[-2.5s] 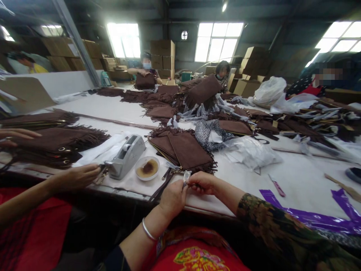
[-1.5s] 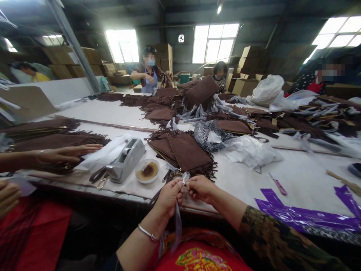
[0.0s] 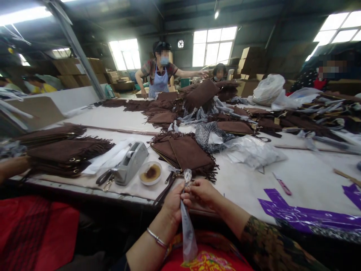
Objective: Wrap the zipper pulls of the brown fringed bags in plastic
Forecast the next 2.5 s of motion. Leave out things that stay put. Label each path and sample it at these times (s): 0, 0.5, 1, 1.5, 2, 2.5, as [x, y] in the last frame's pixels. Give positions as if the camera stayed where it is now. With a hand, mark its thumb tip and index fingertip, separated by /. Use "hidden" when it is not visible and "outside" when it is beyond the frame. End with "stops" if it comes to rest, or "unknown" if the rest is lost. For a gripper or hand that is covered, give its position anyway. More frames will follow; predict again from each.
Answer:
long clear plastic sleeve: [187, 222] [212, 211] [210, 215] [215, 208] [215, 198] [204, 211]
left hand: [185, 181]/[187, 184] [192, 188]/[190, 180] [197, 183]/[196, 186] [193, 184]/[192, 188] [195, 185]/[196, 189] [194, 178]/[191, 184]
right hand: [186, 186]/[191, 191] [201, 182]/[201, 186] [197, 185]/[196, 187] [196, 185]/[200, 190] [199, 191]/[197, 194] [195, 189]/[194, 197]

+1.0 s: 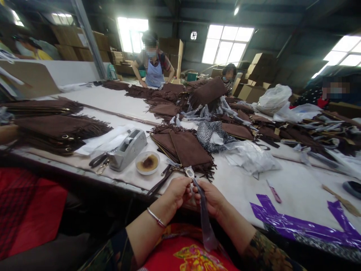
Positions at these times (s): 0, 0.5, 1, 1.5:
long clear plastic sleeve: [204, 212] [210, 206] [211, 197] [198, 207]
right hand: [195, 181]/[193, 183] [194, 181]/[196, 186] [196, 188]/[193, 190] [192, 185]/[190, 193]

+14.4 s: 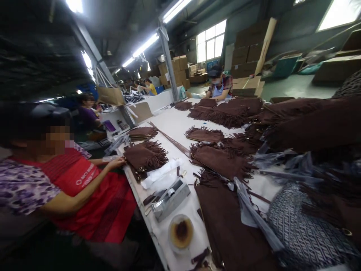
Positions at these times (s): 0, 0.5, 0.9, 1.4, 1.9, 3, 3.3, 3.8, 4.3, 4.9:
brown fringed bag with wrist strap: [231, 230] [231, 230] [231, 230] [231, 230] [226, 237] [230, 221] [229, 223] [229, 230] [228, 233] [241, 246]

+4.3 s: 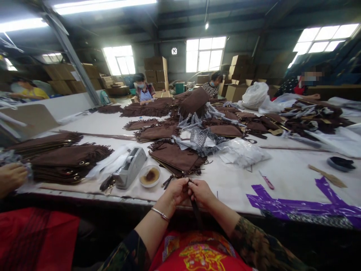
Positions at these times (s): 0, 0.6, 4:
brown fringed bag with wrist strap: [177, 159] [184, 160] [176, 159]
left hand: [188, 180]/[190, 181] [184, 146]/[186, 147] [186, 179]/[187, 181]
right hand: [188, 183]/[188, 190] [195, 167]/[193, 165] unknown

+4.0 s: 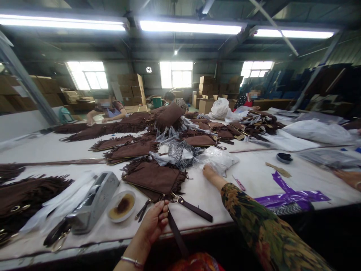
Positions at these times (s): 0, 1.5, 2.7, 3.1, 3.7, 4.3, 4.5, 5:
brown fringed bag with wrist strap: [155, 178] [152, 181] hidden [144, 182] [149, 181] [153, 180] stops
small translucent plastic wrapper: hidden [168, 205] hidden hidden [168, 206] [181, 222] stops
left hand: [165, 202]/[167, 203] [171, 207]/[170, 204] unknown

